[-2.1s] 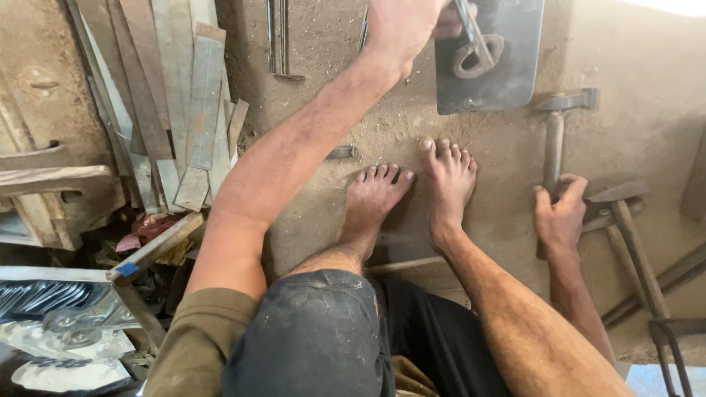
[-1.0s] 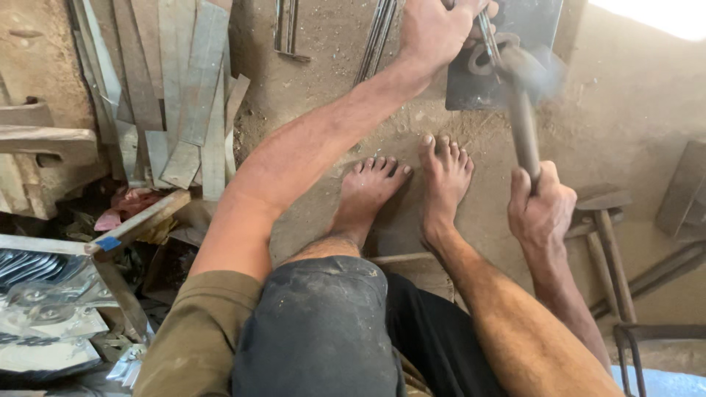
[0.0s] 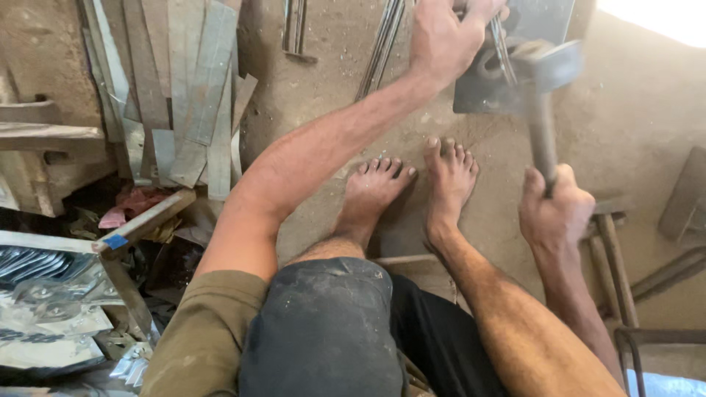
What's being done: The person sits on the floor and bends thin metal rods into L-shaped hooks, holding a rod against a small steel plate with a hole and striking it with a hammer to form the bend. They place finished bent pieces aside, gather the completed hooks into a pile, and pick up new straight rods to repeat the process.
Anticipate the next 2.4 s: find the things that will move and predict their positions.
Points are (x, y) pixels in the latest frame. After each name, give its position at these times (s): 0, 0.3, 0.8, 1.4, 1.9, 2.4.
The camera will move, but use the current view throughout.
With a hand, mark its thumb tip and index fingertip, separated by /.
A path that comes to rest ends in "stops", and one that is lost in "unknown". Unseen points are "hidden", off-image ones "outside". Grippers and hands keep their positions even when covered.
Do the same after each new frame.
wooden-handled cross-peen hammer: (541, 119) (531, 122) (641, 252) (582, 155) (543, 139) (626, 198)
left hand: outside/(499, 8) outside/(496, 6) (500, 2)/(497, 9) (508, 13)/(502, 5) stops
right hand: (534, 179)/(546, 193) (501, 170)/(510, 163) (438, 159)/(440, 141) stops

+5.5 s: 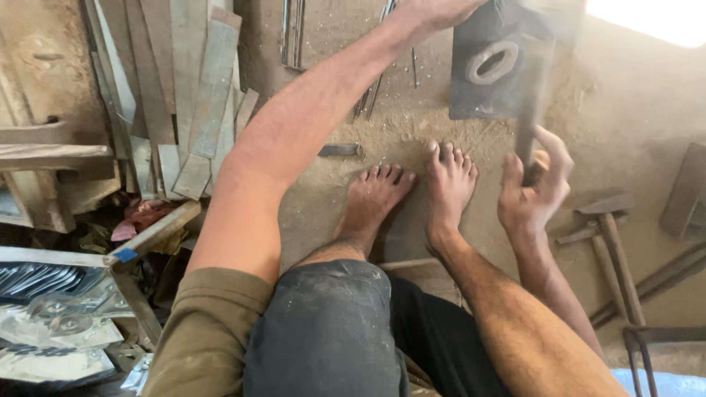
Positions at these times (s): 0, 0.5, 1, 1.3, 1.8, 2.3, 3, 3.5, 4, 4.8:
wooden-handled cross-peen hammer: (532, 94) (557, 89) (589, 144) (550, 166) stops
bunch of thin metal rods: hidden hidden hidden (441, 99) (455, 135) (348, 80) hidden hidden hidden hidden
right hand: (525, 159)/(560, 139) (526, 162)/(555, 144) (548, 185)/(584, 173) (495, 186)/(511, 171) (449, 194)/(440, 185) (440, 196)/(442, 179) (445, 191)/(449, 176) (444, 189)/(447, 173) (444, 189)/(447, 173) (448, 185)/(450, 169)

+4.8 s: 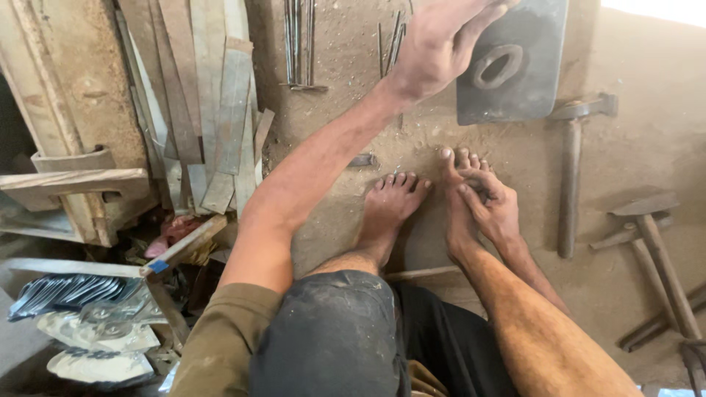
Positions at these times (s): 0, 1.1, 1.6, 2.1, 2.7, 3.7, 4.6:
wooden-handled cross-peen hammer: (571, 165) (571, 165) (564, 165) (586, 157) (552, 150) (631, 231) (662, 213)
bunch of thin metal rods: hidden hidden (488, 43) (500, 46) (500, 47) stops
left hand: (503, 2)/outside (496, 15)/(503, 2) (481, 6)/(482, 13) (496, 11)/(506, 17) (485, 11)/(495, 18) (496, 9)/(504, 16) (500, 9)/(504, 11)
right hand: (466, 187)/(467, 171) (560, 162)/(583, 142) (557, 203)/(583, 190) (554, 208)/(563, 208) (544, 194)/(545, 201) (462, 169)/(464, 154) (462, 171)/(460, 151)

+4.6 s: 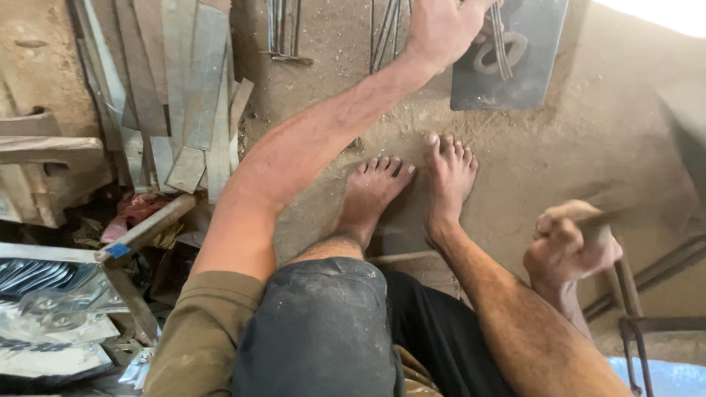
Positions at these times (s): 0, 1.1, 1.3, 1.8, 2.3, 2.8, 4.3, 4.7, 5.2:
wooden-handled cross-peen hammer: (640, 204) (594, 202) (621, 195) (532, 128) (601, 168) (561, 170) (570, 108) (571, 83) (549, 79)
bunch of thin metal rods: (498, 31) (499, 30) (499, 30) (500, 28) (499, 31) (500, 34) outside outside outside
right hand: (444, 156)/(444, 136) (443, 159)/(442, 140) (440, 159)/(439, 140) (437, 159)/(436, 138) (435, 158)/(435, 138) (435, 158)/(433, 136) (523, 185)/(569, 174) (527, 169)/(570, 146) (517, 148)/(554, 131)

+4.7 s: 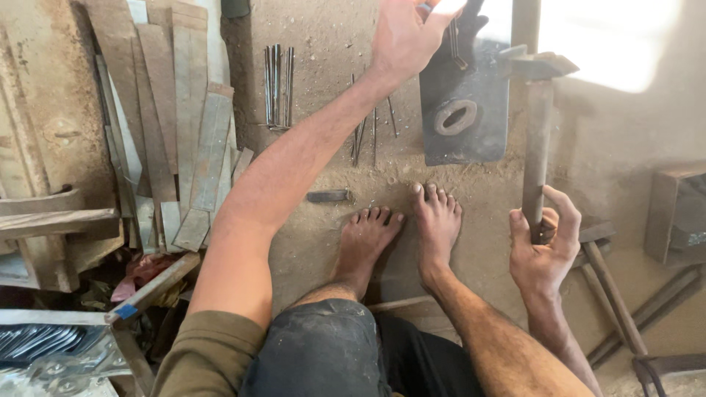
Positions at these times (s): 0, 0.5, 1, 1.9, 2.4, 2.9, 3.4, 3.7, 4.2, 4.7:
wooden-handled cross-peen hammer: (536, 138) (514, 136) (564, 172) (519, 139) (572, 192) (521, 203) (522, 200) (521, 195) stops
bunch of thin metal rods: (453, 28) (456, 38) (459, 49) (425, 70) (405, 82) (280, 82) hidden hidden hidden hidden
bunch of thin metal rods: hidden hidden hidden hidden hidden hidden hidden hidden (368, 115) (465, 70)
right hand: (511, 213)/(546, 191) (498, 196)/(526, 180) (522, 229)/(561, 221) (502, 206)/(533, 194) (432, 207)/(430, 190) (422, 206)/(423, 194) (425, 205)/(425, 192) stops

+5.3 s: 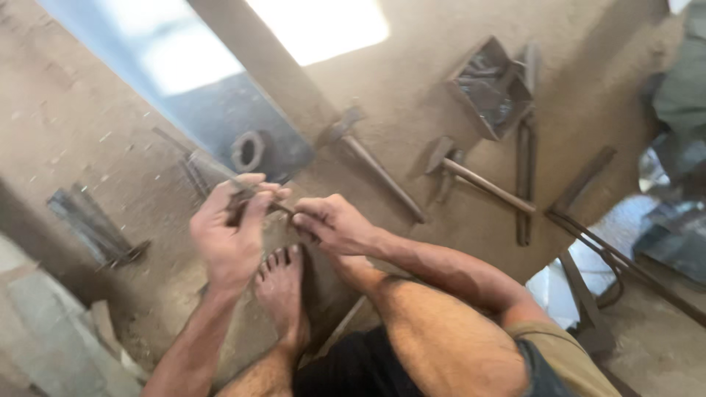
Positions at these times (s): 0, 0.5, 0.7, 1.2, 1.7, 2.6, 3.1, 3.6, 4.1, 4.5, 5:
wooden-handled cross-peen hammer: (373, 163) (373, 163) (353, 169) (343, 189) (316, 199) (312, 186) (449, 224) (313, 182) (449, 222) (452, 258) (310, 170)
bunch of thin metal rods: (263, 201) (215, 158) (183, 142) (250, 138) (260, 140) (259, 139) (258, 140) (254, 142) (255, 145) (252, 147) (242, 149)
left hand: (265, 191)/(260, 174) (233, 148)/(222, 143) (204, 133)/(197, 132) (225, 122)/(225, 123) (230, 120)/(241, 123) (231, 120)/(242, 127) (229, 121)/(237, 124) (226, 125)/(230, 127) (227, 128)/(232, 129) (225, 131)/(228, 130) (226, 135)/(221, 131)
right hand: (301, 222)/(301, 223) (374, 184)/(383, 154) (386, 191)/(398, 172) (387, 213)/(392, 214) (370, 210)/(377, 213) (314, 231)/(301, 219) (317, 231)/(305, 218) (316, 232)/(302, 217) (316, 231)/(305, 217) (321, 228)/(308, 213) (317, 231)/(302, 218)

